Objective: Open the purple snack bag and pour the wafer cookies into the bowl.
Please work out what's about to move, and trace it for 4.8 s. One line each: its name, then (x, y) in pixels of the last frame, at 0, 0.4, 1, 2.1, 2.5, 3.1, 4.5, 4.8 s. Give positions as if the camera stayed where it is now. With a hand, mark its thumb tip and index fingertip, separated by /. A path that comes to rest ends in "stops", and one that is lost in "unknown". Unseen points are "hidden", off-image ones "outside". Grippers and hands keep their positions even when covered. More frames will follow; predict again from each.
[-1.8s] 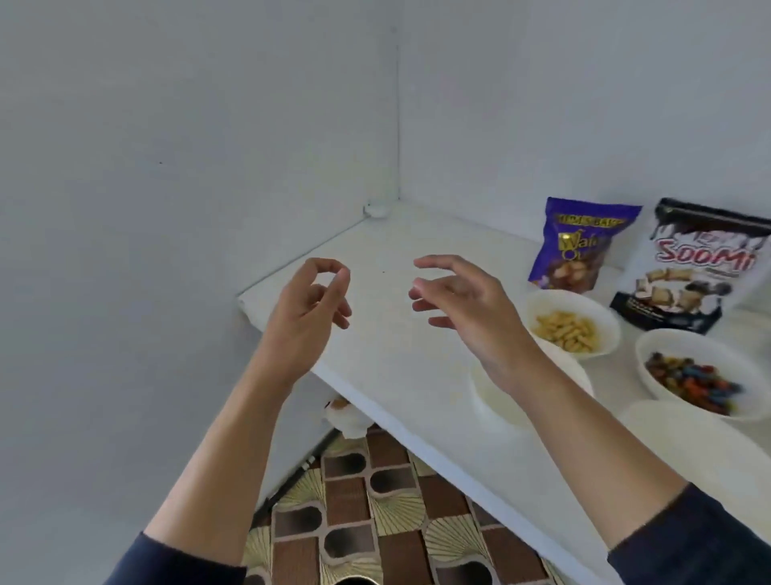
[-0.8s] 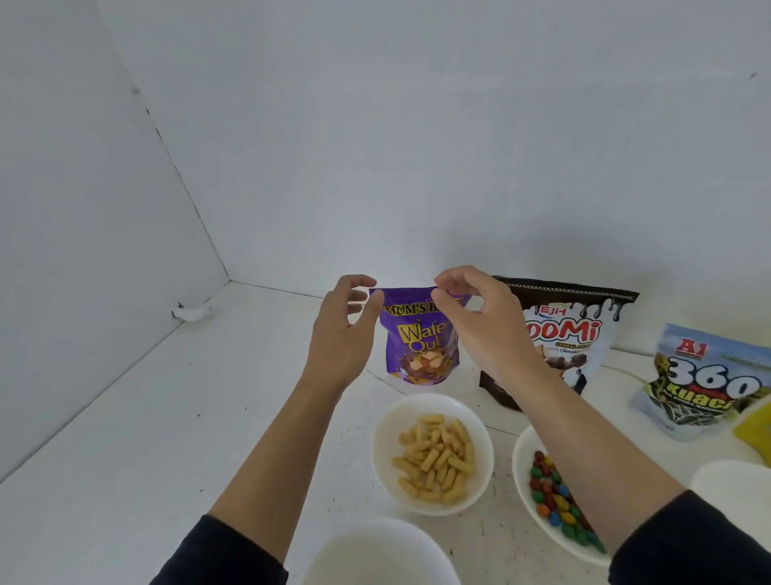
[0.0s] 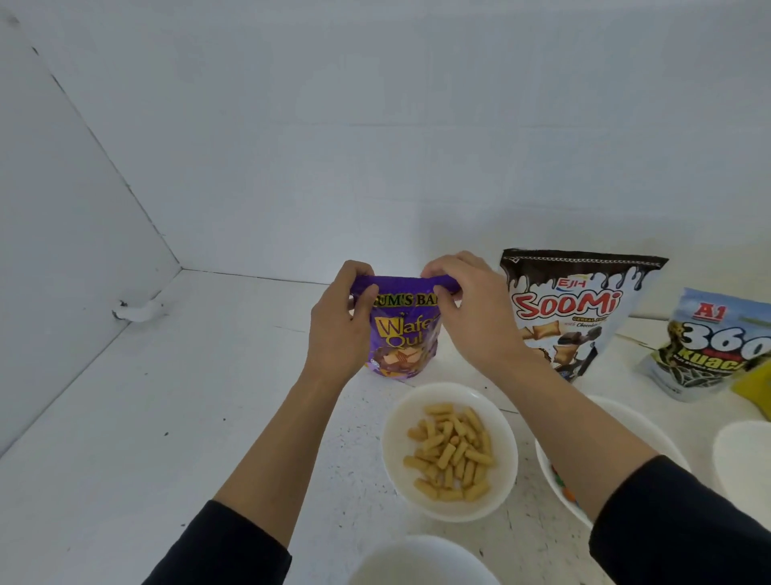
purple Wafer Qube snack bag: (404, 327) (321, 350) (247, 485) (234, 496) (231, 499) (242, 496) (257, 505) (257, 504)
left hand: (368, 285)/(375, 282) (269, 301)/(275, 302) (163, 450)/(165, 449) (160, 475)/(150, 466) (160, 474)/(148, 467) (169, 469)/(169, 462) (201, 475)/(228, 469) (200, 471)/(221, 467)
right hand: (445, 289)/(426, 278) (358, 299)/(344, 290) (274, 415)/(245, 416) (224, 445)/(196, 441) (212, 456)/(199, 450) (205, 451)/(211, 441) (250, 444)/(237, 452) (242, 453)/(237, 458)

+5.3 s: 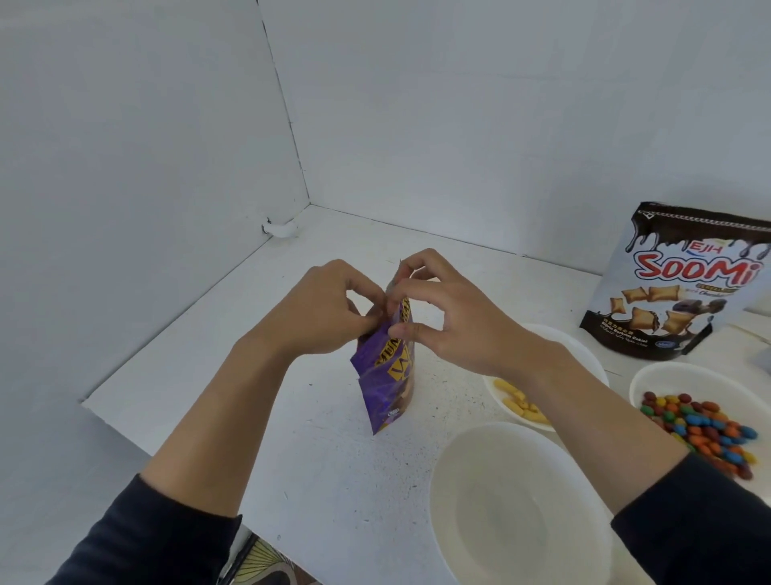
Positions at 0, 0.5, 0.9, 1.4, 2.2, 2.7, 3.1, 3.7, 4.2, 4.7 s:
purple Wafer Qube snack bag: (387, 362) (388, 356) (388, 357) (394, 355) (421, 295) (460, 304) (485, 355) (454, 478) (431, 501) (424, 505)
left hand: (381, 310)/(397, 316) (370, 295)/(395, 291) (343, 297)/(379, 287) (369, 283)/(383, 270) (383, 314)/(384, 286) (398, 325)/(403, 277) (396, 358)/(391, 323) (345, 449)/(360, 414) (334, 449)/(356, 432) (347, 440)/(359, 446)
right hand: (389, 330)/(391, 319) (408, 328)/(411, 318) (397, 343)/(422, 336) (385, 336)/(403, 332) (454, 229)/(472, 240) (515, 218)/(541, 225) (571, 284)/(604, 265) (556, 424)/(585, 376) (528, 471)/(547, 423) (513, 479)/(537, 439)

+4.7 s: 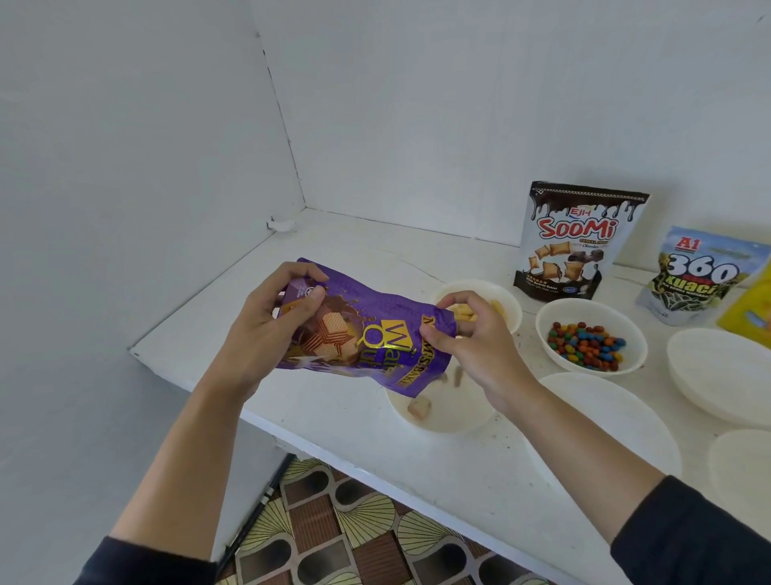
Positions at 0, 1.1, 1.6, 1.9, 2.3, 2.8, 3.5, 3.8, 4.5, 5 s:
purple Wafer Qube snack bag: (365, 330) (377, 303) (378, 300) (385, 317) (377, 283) (383, 300) (391, 305) (380, 294) (406, 299) (386, 304)
left hand: (320, 285)/(325, 281) (349, 244)/(350, 234) (352, 244)/(350, 234) (360, 261)/(360, 251) (354, 212)/(355, 194) (366, 242)/(362, 217) (368, 269)/(374, 243) (328, 266)/(331, 250) (377, 336)/(349, 302) (376, 350)/(338, 278)
right hand: (420, 324)/(439, 308) (435, 309)/(445, 311) (442, 306)/(448, 309) (449, 318)/(453, 320) (449, 295)/(455, 294) (449, 305)/(455, 308) (451, 311)/(458, 312) (440, 290)/(459, 269) (444, 267)/(456, 246) (400, 245)/(400, 209)

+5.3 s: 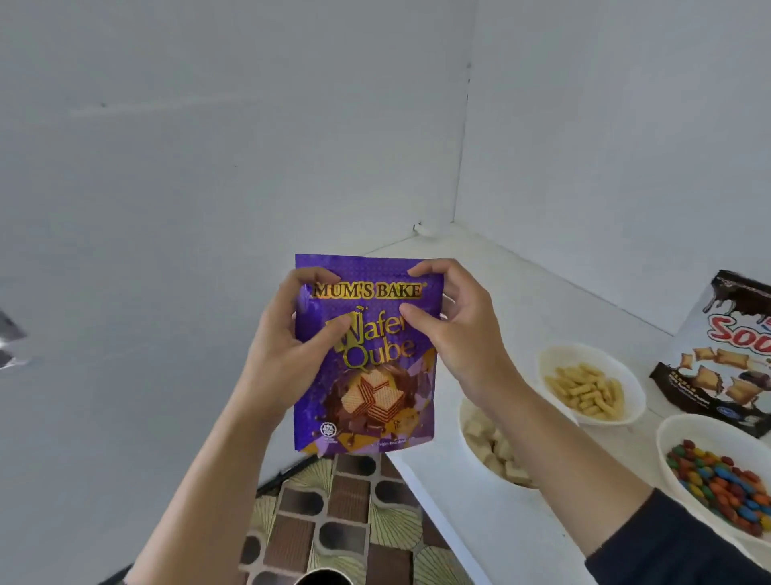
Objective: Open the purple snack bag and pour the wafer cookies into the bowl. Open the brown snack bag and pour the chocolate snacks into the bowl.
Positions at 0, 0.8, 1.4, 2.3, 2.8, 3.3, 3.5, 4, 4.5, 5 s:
purple Wafer Qube snack bag: (365, 352) (228, 546) outside outside hidden hidden hidden hidden hidden hidden
brown and white SooMi snack bag: (726, 352) (726, 352) (726, 352) (726, 352) (726, 352) (726, 352) (726, 352) (754, 349) (728, 259) (498, 237)
left hand: (347, 316)/(336, 284) (204, 532)/(201, 517) outside (178, 437)/(184, 420) (410, 302)/(423, 302) (699, 266)/(706, 266) (746, 271)/(757, 262) (730, 290)/(749, 281) (693, 192)/(707, 186) (467, 178)/(476, 172)
right hand: (404, 307)/(413, 280) (272, 497)/(268, 487) outside/(308, 578) (262, 440)/(268, 426) (513, 338)/(517, 325) outside outside outside outside (563, 204)/(560, 195)

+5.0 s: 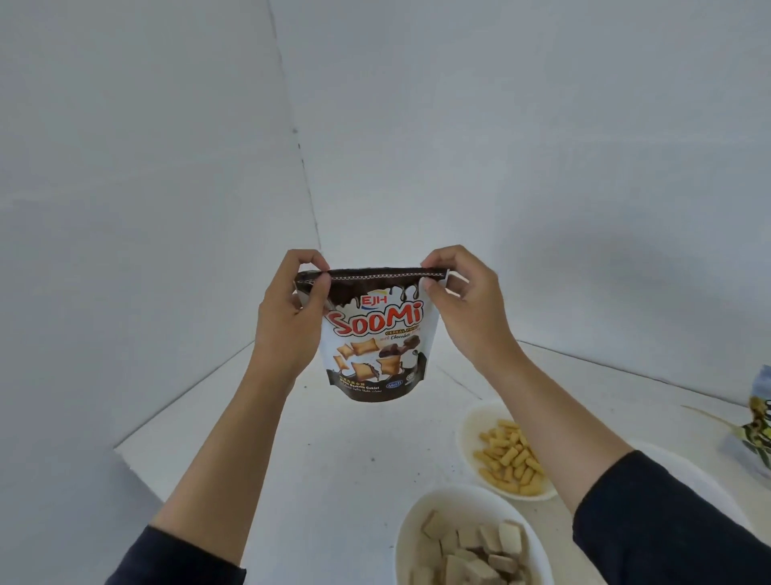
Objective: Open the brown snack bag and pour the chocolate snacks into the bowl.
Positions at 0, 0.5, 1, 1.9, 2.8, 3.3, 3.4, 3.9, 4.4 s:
brown and white SooMi snack bag: (376, 332) (326, 424) (318, 426) (312, 427) (315, 424) (330, 425) (332, 425) (346, 425) (377, 436)
left hand: (318, 274)/(325, 267) (268, 376)/(274, 371) (266, 377)/(273, 372) (265, 381)/(263, 366) (262, 378)/(272, 367) (299, 367)/(301, 374) (298, 365)/(300, 375) (345, 354)/(349, 360) (365, 367)/(376, 356)
right hand: (432, 280)/(427, 272) (364, 369)/(352, 362) (321, 369)/(310, 363) (290, 371)/(275, 372) (300, 368)/(299, 365) (324, 370)/(329, 362) (340, 365)/(345, 360) (371, 355)/(368, 355) (380, 354)/(377, 351)

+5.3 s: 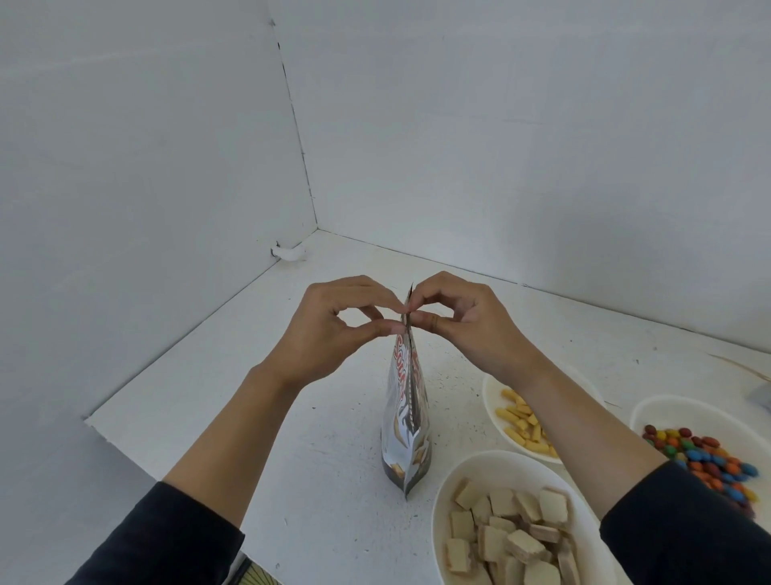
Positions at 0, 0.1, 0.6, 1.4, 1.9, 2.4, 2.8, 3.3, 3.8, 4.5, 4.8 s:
brown and white SooMi snack bag: (406, 402) (405, 403) (416, 406) (423, 393) (428, 405) (423, 412) (411, 414) (402, 417) (446, 306) (673, 310) outside
left hand: (398, 323)/(402, 305) (402, 324)/(405, 309) (413, 323)/(418, 322) (401, 322)/(398, 325) (428, 336)/(424, 355) (401, 336)/(388, 357) (368, 340)/(337, 366) (367, 348)/(370, 347) (439, 343)/(423, 274) (574, 371)/(566, 318) (606, 393)/(590, 339)
right hand: (410, 317)/(409, 311) (409, 319)/(408, 312) (414, 317)/(407, 313) (429, 309)/(431, 315) (432, 321)/(429, 330) (449, 332)/(450, 349) (452, 347)/(462, 359) (412, 372)/(422, 375) (475, 201)/(478, 220) outside outside

